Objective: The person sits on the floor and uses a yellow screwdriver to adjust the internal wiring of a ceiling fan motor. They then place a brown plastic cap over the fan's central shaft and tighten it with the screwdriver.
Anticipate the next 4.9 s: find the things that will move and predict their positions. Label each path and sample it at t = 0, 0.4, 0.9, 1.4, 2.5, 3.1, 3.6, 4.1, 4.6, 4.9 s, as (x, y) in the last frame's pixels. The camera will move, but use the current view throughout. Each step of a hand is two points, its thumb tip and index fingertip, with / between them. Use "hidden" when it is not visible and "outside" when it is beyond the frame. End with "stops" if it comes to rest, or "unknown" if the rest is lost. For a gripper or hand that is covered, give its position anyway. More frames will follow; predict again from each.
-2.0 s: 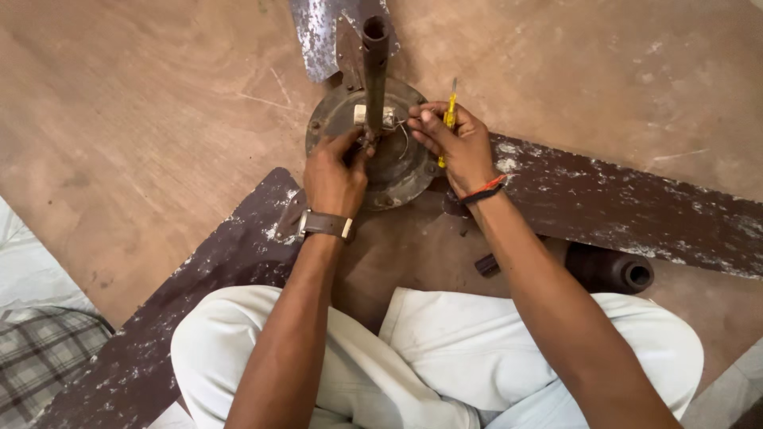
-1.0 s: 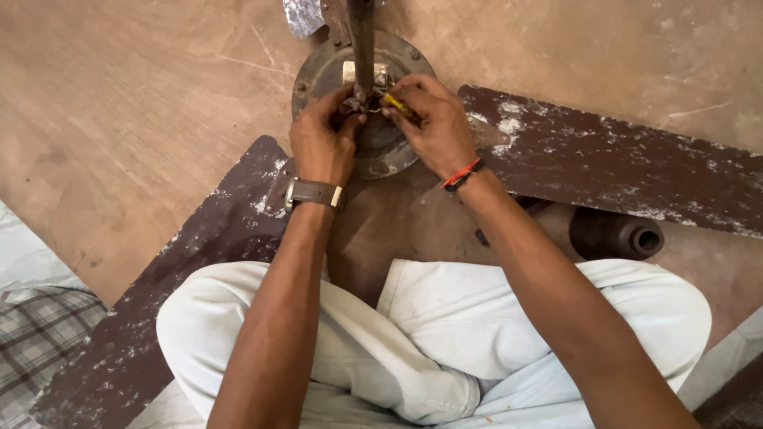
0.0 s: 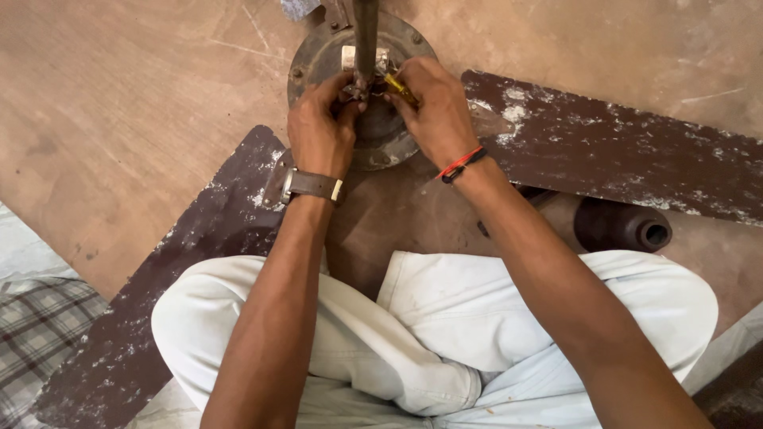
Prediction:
yellow screwdriver: (398, 87) (395, 90) (396, 91) (425, 77) (462, 168) (402, 77) (400, 66) (400, 67) (415, 81) (476, 173)
left hand: (357, 105)/(349, 73) (359, 104)/(351, 73) (357, 104)/(353, 72) (360, 101)/(350, 74) (362, 109)/(361, 94) (352, 93)/(344, 75) (351, 83)/(347, 80) (350, 83)/(346, 77) (353, 83)/(348, 78) (358, 87)/(349, 80)
right hand: (390, 93)/(401, 78) (388, 93)/(398, 83) (386, 95)/(394, 87) (403, 84)/(404, 72) (443, 164)/(444, 167) (386, 80)/(398, 65) (382, 72)/(395, 65) (380, 83)/(393, 75) (389, 83)/(394, 64) (463, 177)/(472, 130)

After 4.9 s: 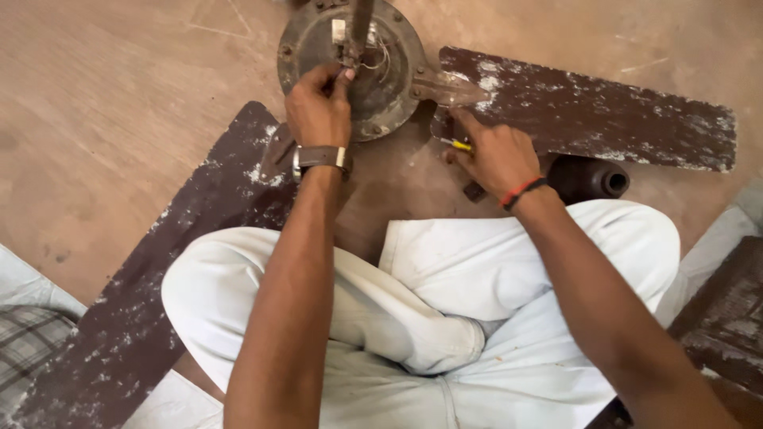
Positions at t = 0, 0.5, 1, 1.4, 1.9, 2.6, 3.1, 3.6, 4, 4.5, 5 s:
yellow screwdriver: (460, 145) (480, 120) (490, 106) (487, 121) (457, 141) (381, 76) (374, 76) (369, 79) (375, 85) (395, 115) (439, 153)
left hand: (347, 70)/(336, 65) (356, 121)/(291, 69) (354, 139)/(301, 94) (354, 143)/(306, 82) (334, 128)/(304, 95) (318, 83)/(327, 51) (317, 82)/(324, 56) (320, 79)/(324, 53) (322, 77)/(325, 54) (328, 89)/(323, 55) (303, 85)/(309, 78)
right hand: (449, 151)/(453, 107) (471, 130)/(472, 102) (485, 110)/(491, 87) (479, 131)/(482, 127) (468, 144)/(466, 145) (355, 75)/(357, 79) (350, 78)/(350, 85) (350, 75)/(361, 80) (354, 84)/(380, 91) (379, 115)/(383, 107) (421, 151)/(416, 150)

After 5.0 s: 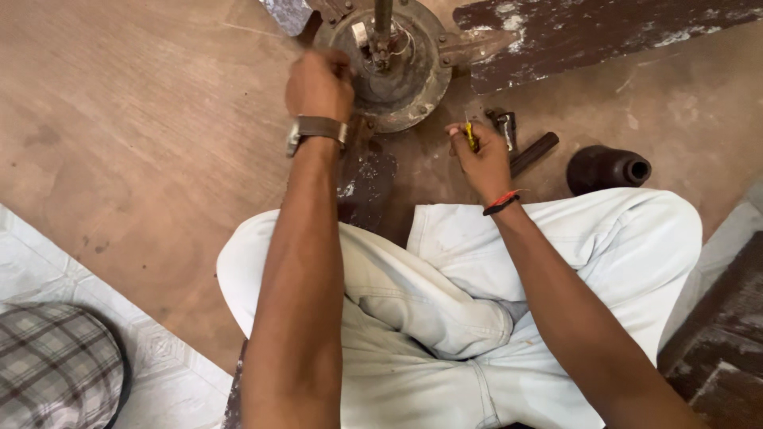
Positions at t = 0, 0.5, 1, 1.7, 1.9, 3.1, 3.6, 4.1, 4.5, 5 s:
yellow screwdriver: (470, 133) (459, 139) (466, 111) (439, 81) (424, 64) (412, 59) stops
left hand: (340, 70)/(346, 63) (340, 72)/(348, 64) (422, 76)/(423, 80) (394, 70)/(399, 69) (378, 65)/(362, 49) (373, 65)/(369, 51) stops
right hand: (452, 132)/(447, 132) (444, 138)/(440, 137) (441, 101)/(443, 89) (417, 78)/(418, 73) (399, 63)/(400, 60) (392, 57)/(402, 53) (392, 58)/(405, 55) stops

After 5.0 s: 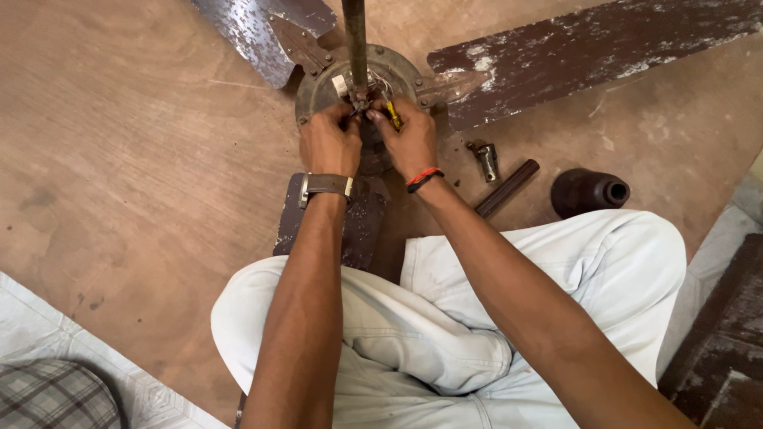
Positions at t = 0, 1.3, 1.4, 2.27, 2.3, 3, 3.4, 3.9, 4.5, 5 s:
yellow screwdriver: (392, 113) (387, 139) (386, 139) (378, 130) (378, 131) (381, 134) (382, 138) (381, 132) stops
left hand: (354, 119)/(349, 107) (354, 122)/(348, 83) stops
right hand: (373, 113)/(380, 106) (381, 143)/(387, 125) (381, 142)/(387, 125) (380, 136)/(382, 128) (381, 136)/(383, 129) (376, 143)/(389, 128) (391, 132)/(392, 130) (390, 137)/(396, 131) (390, 138)/(394, 131) (382, 147)/(398, 127)

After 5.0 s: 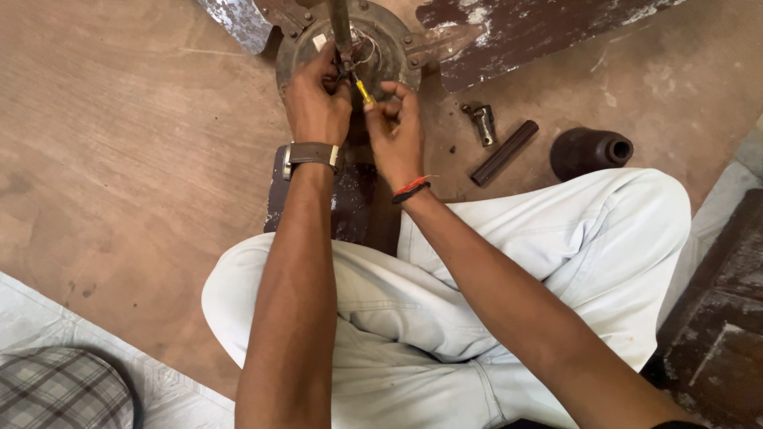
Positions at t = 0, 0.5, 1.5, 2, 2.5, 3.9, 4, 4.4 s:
yellow screwdriver: (365, 94) (371, 103) (363, 97) (363, 91) (364, 106) (372, 106) (371, 105) (421, 53)
right hand: (369, 110)/(385, 88) (364, 106)/(383, 76) (373, 102)/(374, 90) (369, 106)/(375, 96) (375, 99)/(365, 94) (382, 87)/(363, 100) (381, 93)/(366, 109) (401, 54)/(405, 54)

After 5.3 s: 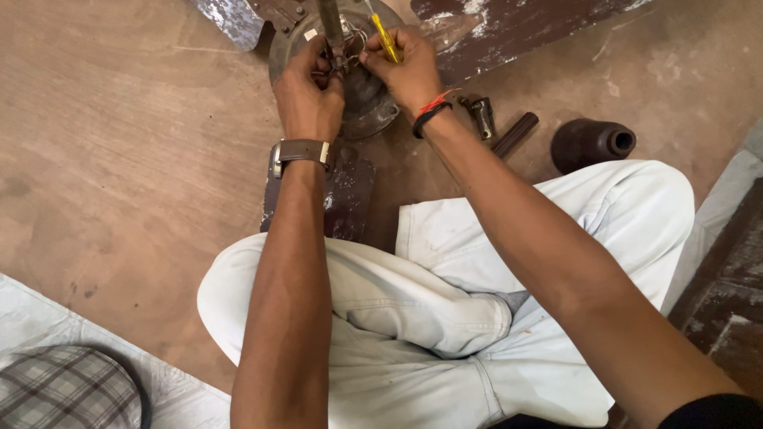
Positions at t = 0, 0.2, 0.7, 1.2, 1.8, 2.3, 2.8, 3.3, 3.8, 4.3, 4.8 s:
yellow screwdriver: (385, 38) (388, 40) (385, 43) (388, 43) (389, 45) (384, 45) (384, 46) (386, 50) (375, 96) (370, 94) (376, 98)
right hand: (365, 56)/(372, 47) (366, 59)/(374, 47) (365, 62)/(371, 43) (365, 57)/(371, 49) (367, 53)/(371, 44) (363, 59)/(367, 48) (362, 58)/(369, 47) (370, 57)/(375, 49) (381, 103)/(380, 94) (374, 102)/(374, 90) (373, 99)/(374, 89)

